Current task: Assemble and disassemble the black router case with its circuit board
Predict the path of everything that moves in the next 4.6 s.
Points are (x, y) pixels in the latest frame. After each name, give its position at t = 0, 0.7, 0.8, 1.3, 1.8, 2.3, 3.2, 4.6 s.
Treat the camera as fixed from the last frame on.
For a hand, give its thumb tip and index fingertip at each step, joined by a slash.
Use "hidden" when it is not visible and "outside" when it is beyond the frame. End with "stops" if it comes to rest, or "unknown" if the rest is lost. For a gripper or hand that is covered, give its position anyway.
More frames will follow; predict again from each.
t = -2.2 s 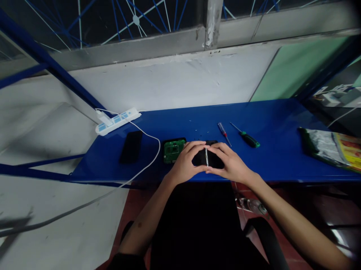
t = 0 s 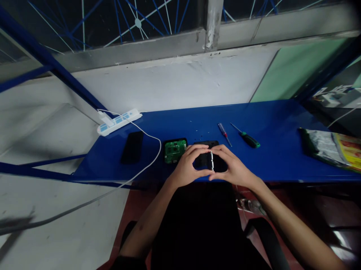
silver metal shield plate: (212, 161) (209, 162) (210, 161) (208, 152) (208, 152) stops
red screwdriver with clear handle: (225, 134) (225, 134) (225, 134) (225, 134) (225, 134) (218, 126) (211, 118) (228, 127)
left hand: (215, 173)/(212, 152) (208, 172)/(207, 155) (207, 172)/(207, 155) (205, 159)/(204, 149) (206, 158)/(204, 146) (207, 157)/(206, 145) (207, 158)/(205, 145) (215, 154)/(212, 144)
right hand: (209, 179)/(207, 152) (215, 172)/(212, 154) (215, 172)/(213, 154) (213, 159)/(210, 145) (215, 139)/(213, 131) (217, 129)/(214, 121) (213, 121)/(217, 109) (226, 125)/(228, 112)

